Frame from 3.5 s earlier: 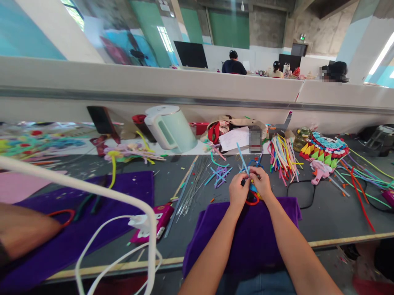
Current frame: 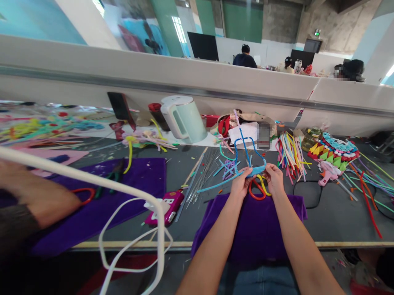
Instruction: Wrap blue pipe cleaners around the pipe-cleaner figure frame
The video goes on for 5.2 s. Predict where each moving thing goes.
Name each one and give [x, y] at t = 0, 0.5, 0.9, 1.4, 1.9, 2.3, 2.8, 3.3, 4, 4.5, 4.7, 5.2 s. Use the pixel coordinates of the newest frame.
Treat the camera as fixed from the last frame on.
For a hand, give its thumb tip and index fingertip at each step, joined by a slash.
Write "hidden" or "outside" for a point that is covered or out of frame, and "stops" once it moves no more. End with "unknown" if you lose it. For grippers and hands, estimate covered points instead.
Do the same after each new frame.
blue pipe-cleaner figure frame: [249, 153] [249, 153] [250, 152] [257, 151] [257, 150] [257, 150] [259, 149] [258, 149] [260, 150] [262, 150] [259, 150] [252, 151]
light blue pipe cleaner: [222, 184] [221, 186] [221, 185] [226, 174] [229, 168] [227, 171] [232, 167] [232, 166] [230, 166] [229, 165] [228, 165] [225, 171]
right hand: [267, 166]/[268, 167] [267, 166]/[272, 166] [264, 166]/[265, 169] [271, 164]/[272, 168] [273, 163]/[273, 166] [273, 163]/[273, 165] [274, 163]/[275, 165] [275, 163]/[275, 164] [276, 163]/[277, 166] [276, 164]/[277, 165] [274, 163]/[274, 165] [270, 164]/[269, 165]

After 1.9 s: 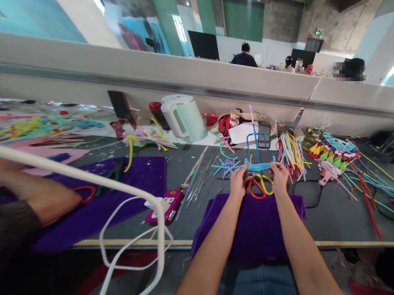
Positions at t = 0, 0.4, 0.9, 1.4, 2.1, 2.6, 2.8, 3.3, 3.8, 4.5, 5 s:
blue pipe-cleaner figure frame: [257, 150] [257, 149] [259, 149] [258, 149] [260, 150] [262, 149] [259, 150] [252, 150] [249, 151] [249, 152] [254, 151]
light blue pipe cleaner: [229, 167] [227, 171] [232, 167] [232, 166] [230, 165] [229, 164] [228, 165] [225, 170] [223, 172] [222, 174] [218, 177]
left hand: [247, 166]/[247, 166] [245, 167]/[246, 166] [246, 166]/[247, 166] [247, 166]/[246, 168] [250, 167]/[249, 167] [250, 167]/[249, 168] [247, 166]/[247, 166] [248, 165]/[250, 167] [251, 167]/[249, 168] [252, 168]/[250, 168] [255, 168]/[253, 169]
right hand: [273, 163]/[273, 166] [273, 163]/[273, 165] [274, 162]/[275, 165] [275, 163]/[275, 164] [276, 163]/[277, 165] [275, 163]/[277, 165] [274, 163]/[274, 165] [270, 164]/[269, 165] [267, 165]/[266, 166] [265, 167]/[266, 169] [268, 165]/[267, 166]

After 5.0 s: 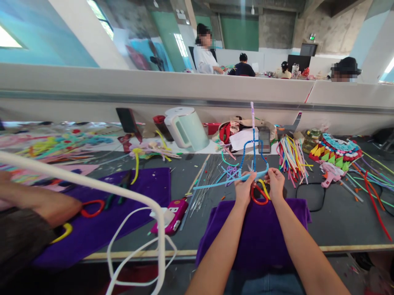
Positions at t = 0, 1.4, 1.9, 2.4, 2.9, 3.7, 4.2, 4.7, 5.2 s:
light blue pipe cleaner: [220, 184] [221, 178] [223, 176] [233, 175] [230, 177] [231, 177] [223, 181] [225, 180] [227, 179]
right hand: [269, 169]/[269, 171] [266, 171]/[266, 174] [268, 172]/[268, 175] [267, 173]/[267, 176] [267, 173]/[265, 175] [267, 173]/[265, 173] [264, 172]/[262, 174] [265, 171]/[265, 173] [261, 173]/[262, 172]

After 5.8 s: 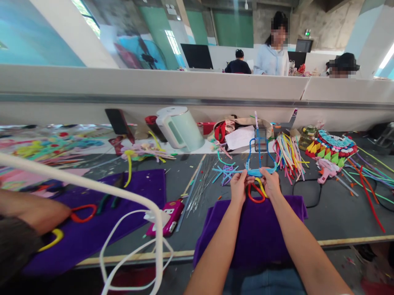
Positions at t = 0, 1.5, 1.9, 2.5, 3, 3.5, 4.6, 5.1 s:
blue pipe-cleaner figure frame: [260, 155] [259, 156] [259, 155] [257, 154] [245, 160] [250, 157] [246, 159] [233, 173]
right hand: [261, 169]/[263, 170] [263, 169]/[262, 168] [262, 170]/[264, 168] [260, 172]/[260, 171] [254, 175]/[252, 174] [256, 173]/[256, 172] [254, 175]/[253, 173] [247, 184]/[241, 178]

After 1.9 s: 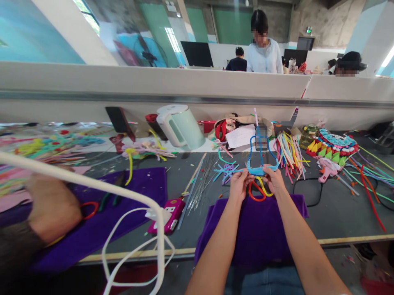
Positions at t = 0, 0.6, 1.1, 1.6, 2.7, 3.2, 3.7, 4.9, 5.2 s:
blue pipe-cleaner figure frame: [260, 153] [258, 153] [246, 159] [251, 156] [247, 158] [234, 171] [244, 162] [256, 159] [246, 155]
left hand: [248, 170]/[247, 172] [248, 171]/[247, 172] [245, 169]/[246, 171] [248, 170]/[247, 171] [249, 170]/[247, 172] [244, 169]/[244, 170] [243, 170]/[244, 171] [248, 170]/[248, 174] [240, 169]/[240, 173]
right hand: [263, 168]/[264, 167] [260, 171]/[261, 170] [255, 174]/[253, 172] [257, 171]/[256, 171] [255, 174]/[254, 172] [248, 183]/[242, 177] [252, 176]/[250, 174] [262, 169]/[263, 169] [262, 170]/[263, 170]

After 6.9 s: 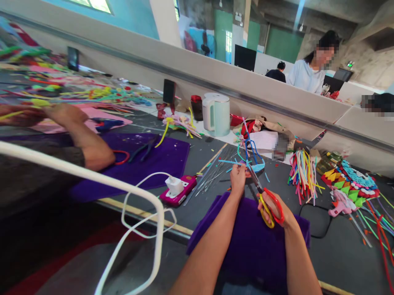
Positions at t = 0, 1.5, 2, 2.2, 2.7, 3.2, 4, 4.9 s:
blue pipe-cleaner figure frame: [252, 156] hidden [254, 167] [255, 164] [257, 158] [271, 166] [281, 169] [279, 171]
red and yellow scissors: [265, 199] [263, 199] [280, 189] [279, 187] [267, 192] [274, 196] stops
light blue pipe cleaner: [230, 162] hidden [229, 171] [229, 171] [228, 172] [230, 172] [232, 171] [236, 172]
right hand: [263, 192]/[258, 197] [259, 189]/[254, 196] [275, 183]/[274, 184] [278, 187]/[283, 182] [267, 191]/[270, 183] [278, 187]/[279, 179] [295, 183]/[291, 180] [292, 183]/[288, 179]

